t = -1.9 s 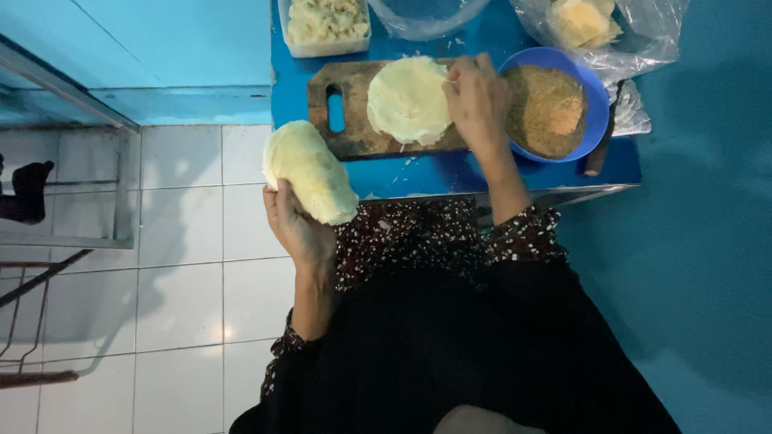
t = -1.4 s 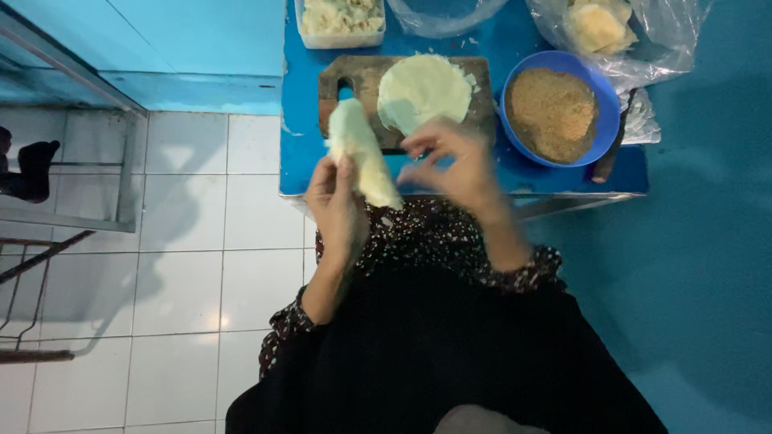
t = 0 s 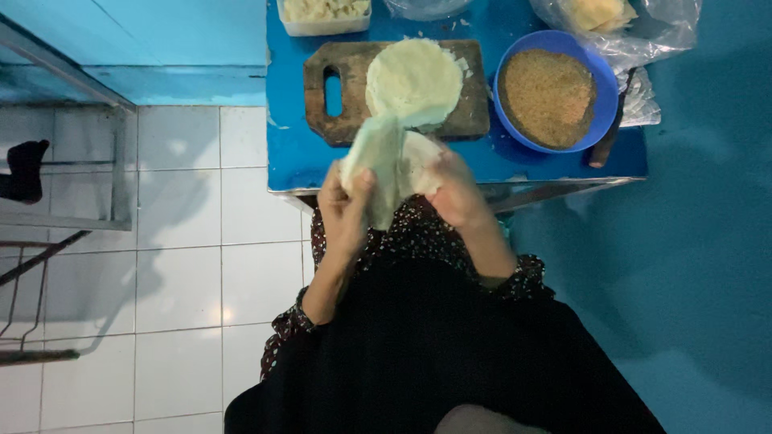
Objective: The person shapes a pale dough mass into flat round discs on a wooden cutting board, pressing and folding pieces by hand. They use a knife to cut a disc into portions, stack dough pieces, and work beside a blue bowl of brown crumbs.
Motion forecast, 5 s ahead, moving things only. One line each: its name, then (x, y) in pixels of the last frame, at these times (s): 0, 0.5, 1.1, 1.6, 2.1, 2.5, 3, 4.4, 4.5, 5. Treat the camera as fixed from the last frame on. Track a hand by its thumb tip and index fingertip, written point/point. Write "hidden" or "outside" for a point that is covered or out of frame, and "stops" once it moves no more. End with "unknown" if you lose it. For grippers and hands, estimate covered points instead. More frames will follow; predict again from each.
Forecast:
bundle of thin dough wrappers: (373, 166) (257, 171) (281, 168) (284, 171) (286, 174) (289, 174) (289, 174) (376, 152) (376, 152) (380, 167)
thin round dough wrapper: (417, 164) (570, 72) (416, 80) stops
left hand: (365, 173)/(363, 161) (223, 192)/(220, 168) (247, 177)/(248, 162) (249, 178)/(251, 162) (253, 182)/(255, 167) (256, 182)/(257, 166) (257, 181)/(259, 167) (376, 173)/(369, 155) (389, 180)/(372, 158) (393, 187)/(377, 167)
right hand: (432, 155)/(415, 135) (572, 74)/(571, 57) (417, 117)/(416, 107) (402, 135)/(411, 109) (396, 100)/(404, 99) (393, 112)/(401, 102) (388, 103)/(398, 100) (410, 160)/(408, 155) (406, 167)/(404, 160) (399, 174)/(395, 152)

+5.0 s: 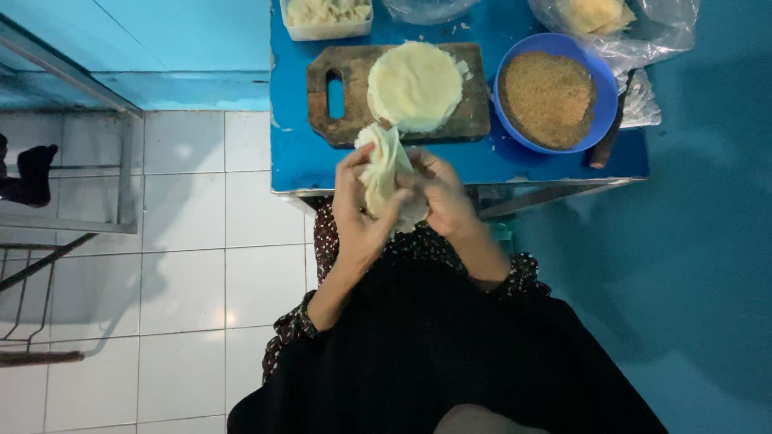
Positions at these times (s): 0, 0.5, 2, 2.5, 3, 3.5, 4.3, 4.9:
bundle of thin dough wrappers: (382, 169) (329, 169) (290, 173) (310, 169) (376, 161) (367, 180) (276, 198) (288, 196)
thin round dough wrapper: (410, 199) (451, 159) (415, 89) (414, 87) (417, 87) (417, 87) (417, 87) hidden
thin round dough wrapper: hidden hidden hidden hidden hidden hidden (550, 124) (416, 83)
left hand: (395, 189)/(379, 168) (294, 178)/(297, 160) (269, 183)/(264, 161) (291, 172)/(289, 150) (370, 209)/(365, 168) (355, 182)/(349, 181) (263, 191)/(261, 172) (273, 188)/(263, 173)
right hand: (401, 176)/(397, 154) (491, 138)/(462, 128) (456, 76)/(452, 57) (448, 67)/(451, 45) (388, 166)/(386, 138) (409, 174)/(397, 140) (570, 114)/(558, 98) (435, 108)/(423, 102)

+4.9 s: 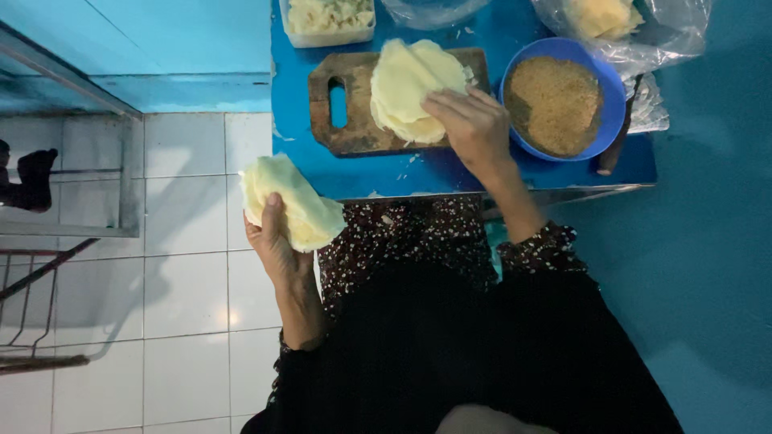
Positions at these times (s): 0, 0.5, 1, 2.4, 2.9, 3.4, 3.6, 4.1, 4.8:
bundle of thin dough wrappers: (291, 203) (306, 198) (314, 199) (340, 166) (306, 186) (314, 186) (314, 186) (348, 167) (380, 160)
thin round dough wrapper: hidden hidden hidden (436, 139) (493, 24) (421, 90) stops
left hand: (275, 196)/(265, 180) (292, 189)/(283, 172) (300, 189)/(293, 173) (287, 180)/(298, 178) (267, 191)/(279, 186) (276, 190)/(288, 189) (276, 189)/(290, 191) (312, 168)/(325, 159) (366, 173)/(361, 159)
right hand: (439, 112)/(426, 106) (454, 75)/(458, 57) (429, 125)/(426, 105) (487, 128)/(467, 116) (492, 53)/(492, 43) (425, 128)/(419, 122) (422, 128)/(418, 120) (445, 103)/(444, 81) (402, 180)/(405, 171)

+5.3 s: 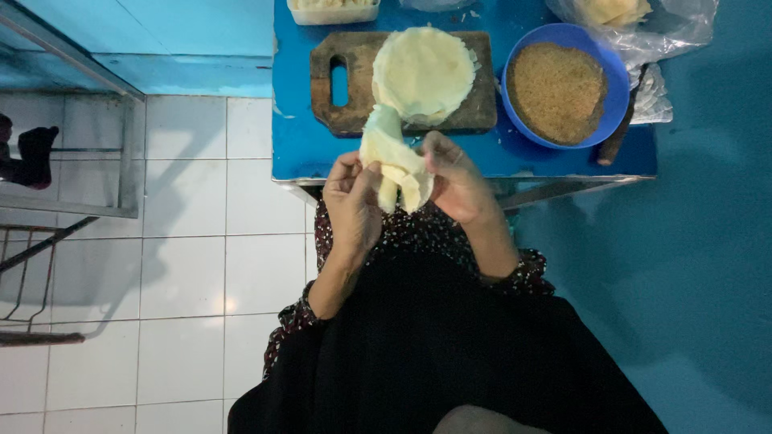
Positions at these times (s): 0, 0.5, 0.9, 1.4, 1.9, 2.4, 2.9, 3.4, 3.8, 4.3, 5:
bundle of thin dough wrappers: (393, 159) (390, 164) (393, 168) (394, 165) (364, 159) (259, 171) (284, 166) (287, 167) (306, 154) (380, 149) (387, 144)
thin round dough wrapper: hidden hidden hidden (422, 184) (417, 158) (491, 154) (459, 115) (426, 75) stops
left hand: (372, 164)/(369, 152) (385, 169)/(376, 154) (386, 171)/(380, 168) (404, 194)/(389, 178) (343, 166)/(344, 147) (225, 186)/(239, 160) (254, 175)/(263, 155) (259, 174)/(268, 155) (277, 162)/(288, 143) (370, 157)/(375, 140) (386, 173)/(385, 155)
right hand: (427, 160)/(430, 155) (421, 165)/(425, 151) (413, 174)/(416, 170) (414, 167)/(408, 149) (459, 141)/(435, 136) (494, 125)/(490, 125) (451, 6)/(459, 3) (430, 101)/(419, 94) (417, 115)/(411, 101) (393, 162)/(392, 147) (417, 155)/(419, 144)

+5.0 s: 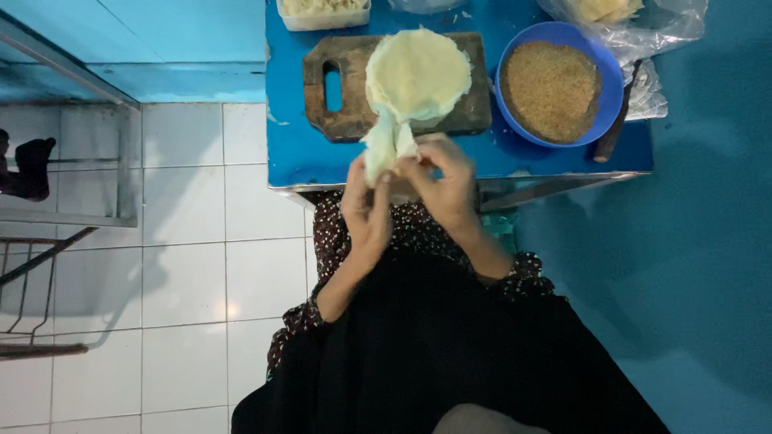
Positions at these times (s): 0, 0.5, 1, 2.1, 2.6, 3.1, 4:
bundle of thin dough wrappers: (384, 147) (306, 148) (302, 153) (314, 148) (385, 153) (382, 163) (297, 165)
thin round dough wrapper: (407, 141) (462, 132) (489, 49) (416, 80) stops
left hand: (383, 176)/(381, 157) (287, 162)/(292, 136) (278, 165)/(281, 138) (300, 158)/(303, 135) (366, 162)/(364, 137) (368, 165)/(373, 156) (258, 172)/(273, 153)
right hand: (413, 157)/(415, 146) (505, 99)/(471, 96) (503, 30)/(504, 30) (445, 94)/(444, 75) (404, 154)/(401, 150) (415, 170)/(418, 162) (535, 96)/(523, 81)

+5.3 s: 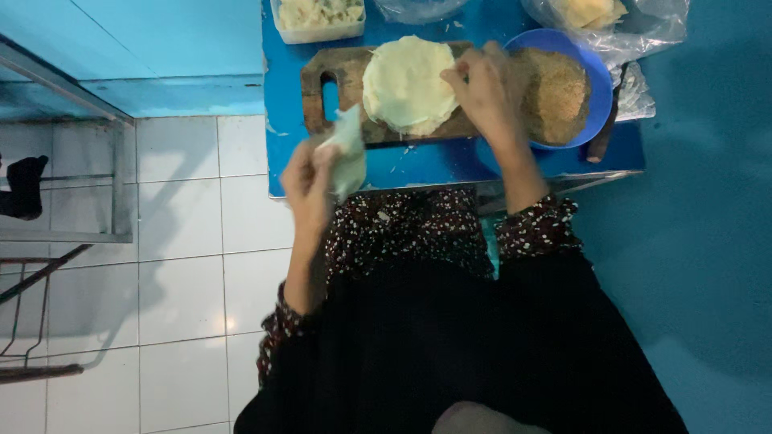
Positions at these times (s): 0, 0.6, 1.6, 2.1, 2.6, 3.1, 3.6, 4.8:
bundle of thin dough wrappers: (344, 153) (394, 161) (392, 151) (390, 168) (373, 175) (330, 176) (295, 187) (404, 83)
thin round dough wrapper: hidden hidden hidden (397, 164) (405, 166) (502, 111) (412, 82) hidden
left hand: (331, 146)/(336, 140) (402, 126)/(399, 117) (371, 164)/(381, 156) (370, 166)/(375, 175) (370, 170)/(375, 160) (291, 180)/(303, 161) (261, 189)/(272, 170) (377, 71)/(378, 52)
right hand: (447, 73)/(466, 71) (443, 70)/(458, 58) (406, 151)/(403, 131) (408, 171)/(400, 160) (414, 158)/(412, 152) (548, 106)/(526, 85) (424, 106)/(408, 97) (436, 64)/(438, 32)

